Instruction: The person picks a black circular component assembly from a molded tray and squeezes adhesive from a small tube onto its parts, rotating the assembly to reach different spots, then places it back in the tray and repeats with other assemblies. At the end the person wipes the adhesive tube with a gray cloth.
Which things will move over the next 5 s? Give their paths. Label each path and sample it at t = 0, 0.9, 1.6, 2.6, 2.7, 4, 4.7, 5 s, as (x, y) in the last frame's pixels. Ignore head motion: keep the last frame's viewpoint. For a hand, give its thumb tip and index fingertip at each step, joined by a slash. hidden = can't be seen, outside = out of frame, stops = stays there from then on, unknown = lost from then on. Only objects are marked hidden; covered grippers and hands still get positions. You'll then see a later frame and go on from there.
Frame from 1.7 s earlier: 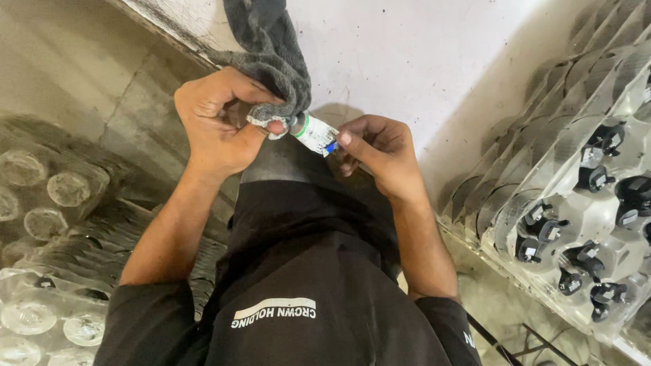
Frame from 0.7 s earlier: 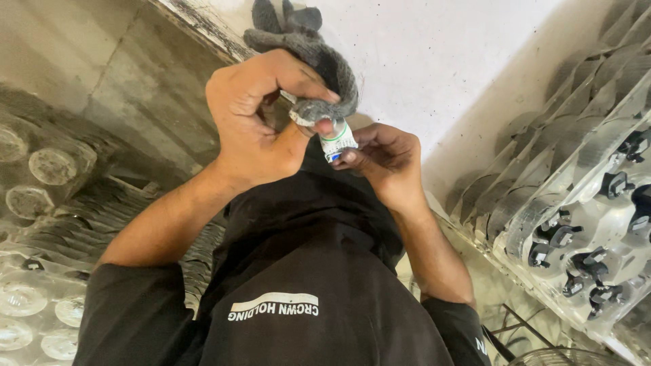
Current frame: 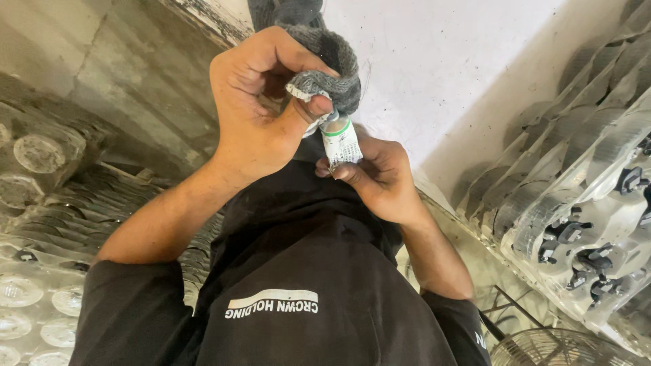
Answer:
small white adhesive tube: (340, 142) (347, 159) (346, 157) (356, 151) (356, 151) (358, 126) stops
gray knit glove cloth: (325, 56) (325, 84) (329, 80) (344, 67) (343, 64) (358, 58) (358, 57) (350, 52)
left hand: (333, 97)/(318, 86) (333, 121)/(319, 110) (334, 117)/(323, 104) (350, 110)/(334, 101) (351, 107)/(335, 97) (354, 79)/(342, 67) stops
right hand: (336, 168)/(328, 157) (354, 159)/(333, 167) (366, 161)/(336, 158) (341, 172)/(344, 157) (338, 168)/(342, 154) (345, 134)/(338, 138) (344, 139)/(342, 136) (346, 141)/(339, 137)

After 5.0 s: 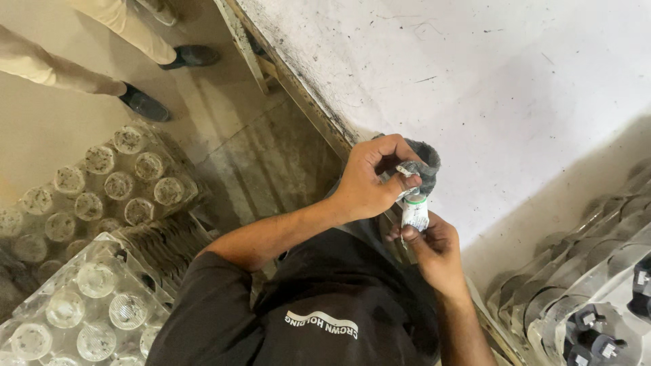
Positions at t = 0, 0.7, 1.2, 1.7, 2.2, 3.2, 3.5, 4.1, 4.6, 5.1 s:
small white adhesive tube: (415, 215) (414, 219) (405, 221) (408, 226) (418, 221) (408, 224) (411, 225) stops
gray knit glove cloth: (421, 163) (419, 173) (408, 176) (412, 182) (414, 166) (425, 169) (426, 167) (443, 177) (439, 181) (429, 174)
left hand: (419, 179)/(416, 170) (416, 183)/(412, 176) (404, 181)/(398, 169) (407, 191)/(402, 180) (410, 177)/(400, 162) (422, 182)/(414, 173) (424, 174)/(414, 165) (439, 192)/(429, 185) (433, 196)/(421, 186) (424, 167)/(415, 162)
right hand: (404, 226)/(400, 223) (427, 226)/(394, 223) (405, 230)/(395, 227) (401, 238)/(392, 233) (474, 258)/(530, 243) (400, 251)/(385, 237) (397, 260)/(391, 234) (401, 250)/(397, 242) (401, 246)/(396, 242) (409, 255)/(428, 252)

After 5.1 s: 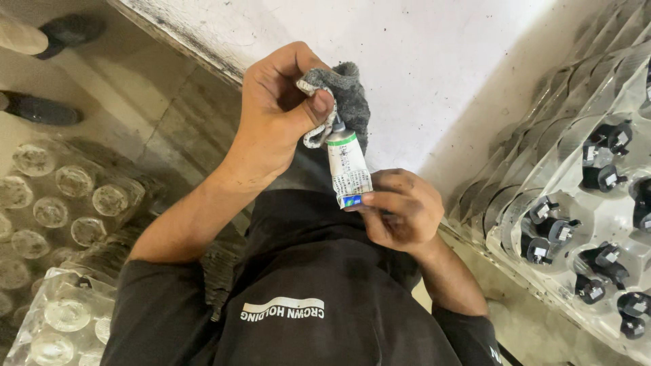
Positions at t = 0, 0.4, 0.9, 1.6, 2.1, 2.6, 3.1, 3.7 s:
small white adhesive tube: (348, 168) (351, 179) (360, 162) (365, 159) (361, 175) (370, 162) (360, 156) (336, 163)
gray knit glove cloth: (344, 100) (350, 107) (355, 103) (369, 102) (366, 114) (349, 101) (328, 108) (304, 115)
left hand: (334, 94)/(324, 89) (342, 97)/(331, 98) (354, 113)/(339, 108) (371, 111)/(360, 105) (362, 108)/(350, 104) (349, 116)/(332, 107) (336, 132)/(317, 125) (303, 125)/(299, 129)
right hand: (356, 198)/(370, 190) (347, 211)/(347, 214) (368, 185)/(367, 187) (368, 179)/(378, 183) (347, 207)/(353, 198) (376, 187)/(394, 157) (365, 166)/(372, 155) (341, 169)/(343, 155)

